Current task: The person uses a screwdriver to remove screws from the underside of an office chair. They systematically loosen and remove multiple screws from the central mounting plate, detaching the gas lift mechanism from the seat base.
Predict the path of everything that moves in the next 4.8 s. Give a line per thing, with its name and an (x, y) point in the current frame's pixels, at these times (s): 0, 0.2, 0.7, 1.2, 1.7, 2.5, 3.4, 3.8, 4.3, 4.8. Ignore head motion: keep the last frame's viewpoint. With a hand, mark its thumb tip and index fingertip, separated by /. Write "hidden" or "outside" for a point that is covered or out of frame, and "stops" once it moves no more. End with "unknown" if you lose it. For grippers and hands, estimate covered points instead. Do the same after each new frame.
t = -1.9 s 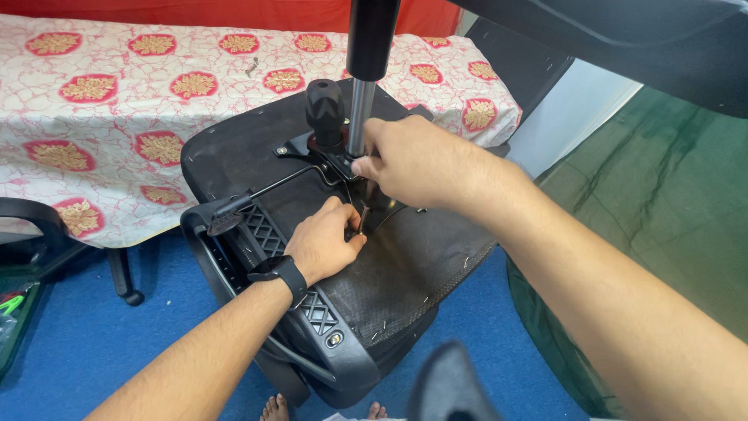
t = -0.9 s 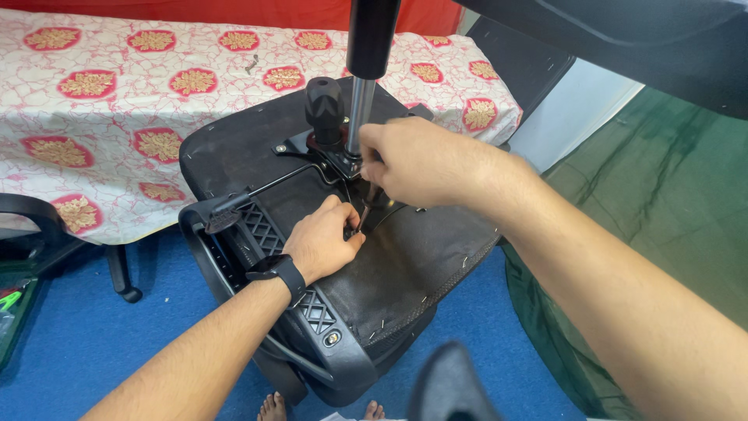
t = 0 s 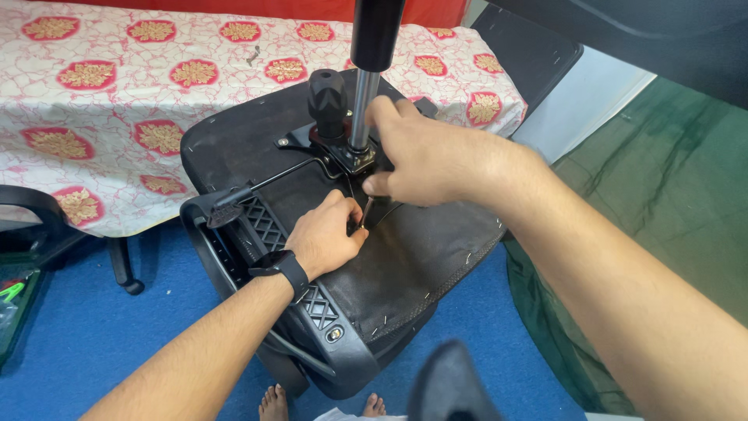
black-handled screwdriver: (374, 191) (376, 179) (372, 192) (408, 156) (395, 180) (380, 189) (371, 187) (369, 182) (372, 197) (365, 198)
right hand: (367, 184)/(377, 124) (385, 186)/(361, 173) (356, 170)/(390, 139) (420, 124)/(434, 137) (403, 152)/(406, 147) (381, 167)/(388, 144) (376, 189)/(356, 169) (368, 200)/(350, 173) (367, 166)/(410, 148) (365, 177)/(377, 152)

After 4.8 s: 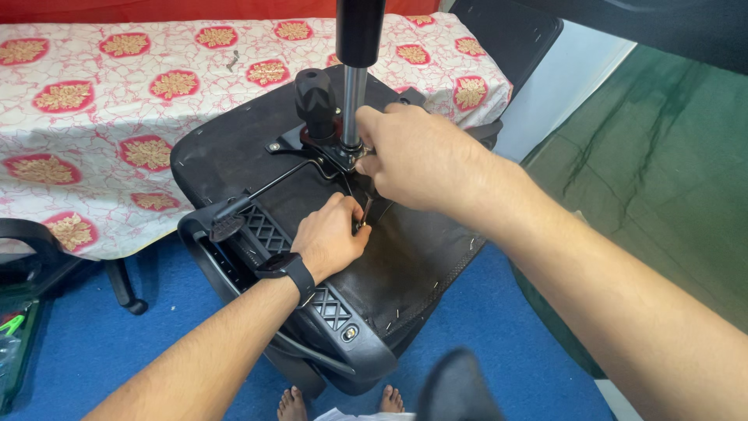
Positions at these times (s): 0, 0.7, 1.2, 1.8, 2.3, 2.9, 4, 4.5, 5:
black-handled screwdriver: (372, 192) (369, 197) (367, 195) (370, 186) (371, 210) (377, 187) (371, 182) (373, 201) (375, 195)
right hand: (370, 171)/(379, 145) (371, 175)/(397, 152) (369, 164)/(401, 156) (374, 201)/(342, 149) (364, 186)/(388, 146) (384, 180)/(377, 152) (384, 192)/(358, 170) (370, 182)/(386, 125) (367, 167)/(386, 156)

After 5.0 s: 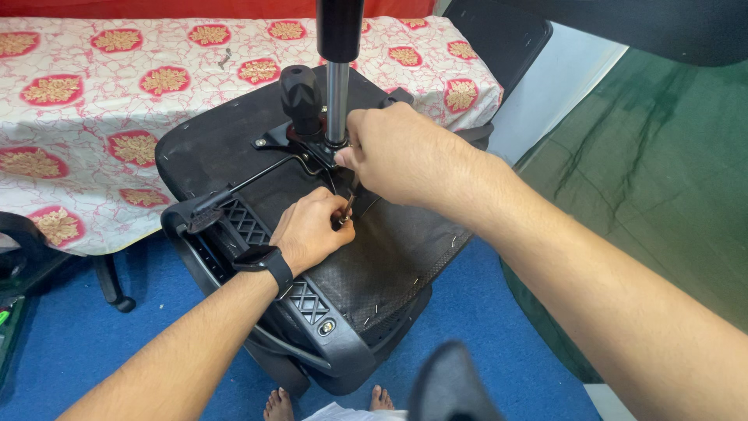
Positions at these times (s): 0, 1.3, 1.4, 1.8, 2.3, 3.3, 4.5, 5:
black-handled screwdriver: (355, 187) (354, 187) (354, 174) (356, 182) (355, 171) (356, 176) (363, 171) (390, 147)
right hand: (347, 159)/(366, 149) (356, 157)/(365, 141) (364, 176)/(346, 162) (363, 161)/(364, 152) (371, 173)/(351, 167) (364, 169)/(354, 149) (374, 176)/(353, 156) (417, 124)/(418, 122)

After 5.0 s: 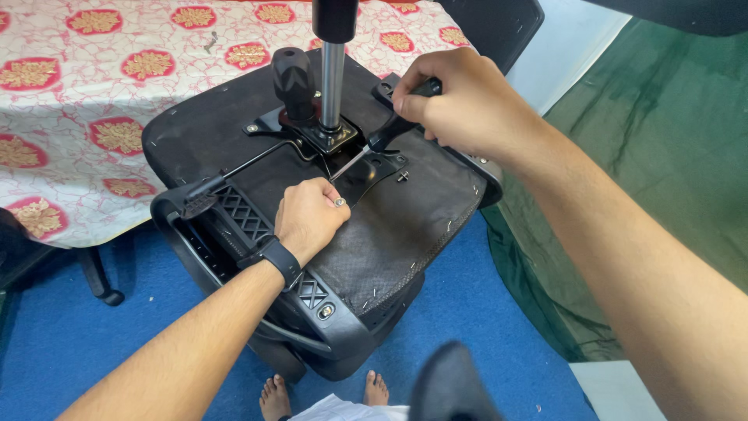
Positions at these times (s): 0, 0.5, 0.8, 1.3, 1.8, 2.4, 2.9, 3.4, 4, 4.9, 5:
black-handled screwdriver: (386, 133) (378, 157) (368, 160) (347, 160) (349, 155) (350, 169) (347, 172) (352, 164) (353, 160) (349, 164) (347, 154)
right hand: (413, 110)/(414, 108) (391, 132)/(390, 126) (377, 138)/(375, 127) (332, 137)/(340, 107) (338, 150)/(337, 107) (339, 138)/(376, 94) (341, 152)/(337, 91) (341, 138)/(374, 113) (352, 135)/(377, 114) (355, 157)/(342, 130) (353, 166)/(333, 148)

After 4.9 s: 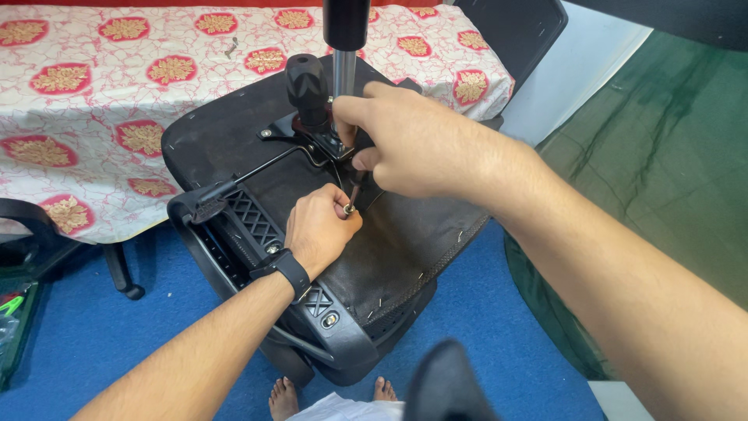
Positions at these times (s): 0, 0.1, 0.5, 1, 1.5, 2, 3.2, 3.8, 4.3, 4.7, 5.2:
right hand: (367, 168)/(354, 141) (364, 178)/(345, 160) (354, 159)/(367, 131) (351, 150)/(373, 123) (361, 148)/(378, 126) (351, 159)/(365, 138) (344, 148)/(366, 117) (362, 162)/(349, 125) (348, 159)/(362, 136) (337, 144)/(370, 119) (340, 145)/(373, 120)

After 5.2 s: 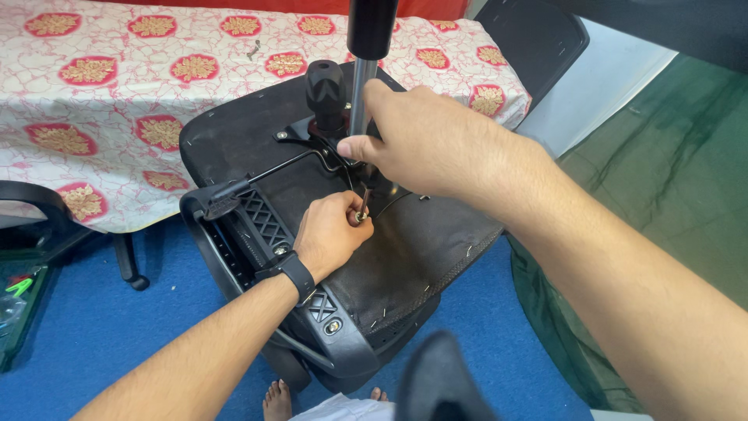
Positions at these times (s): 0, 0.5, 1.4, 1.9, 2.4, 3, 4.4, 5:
black-handled screwdriver: (370, 178) (414, 143) (462, 136) (430, 138) (438, 132) (425, 124) (323, 134) (307, 154)
silver screw with washer: (360, 216) (368, 216) (458, 222) (458, 222) (458, 222) (458, 222) hidden hidden
left hand: (365, 219)/(362, 213) (371, 219)/(362, 210) (341, 207)/(328, 212) (324, 225)/(306, 238) (337, 234)/(321, 249) (384, 254)/(369, 253) (290, 234)/(285, 224) (316, 260)/(317, 260)
right hand: (356, 148)/(389, 125) (435, 115)/(444, 108) (492, 113)/(505, 113) (453, 119)/(464, 110) (465, 110)/(481, 101) (453, 99)/(471, 87) (340, 114)/(361, 99) (320, 146)/(329, 127)

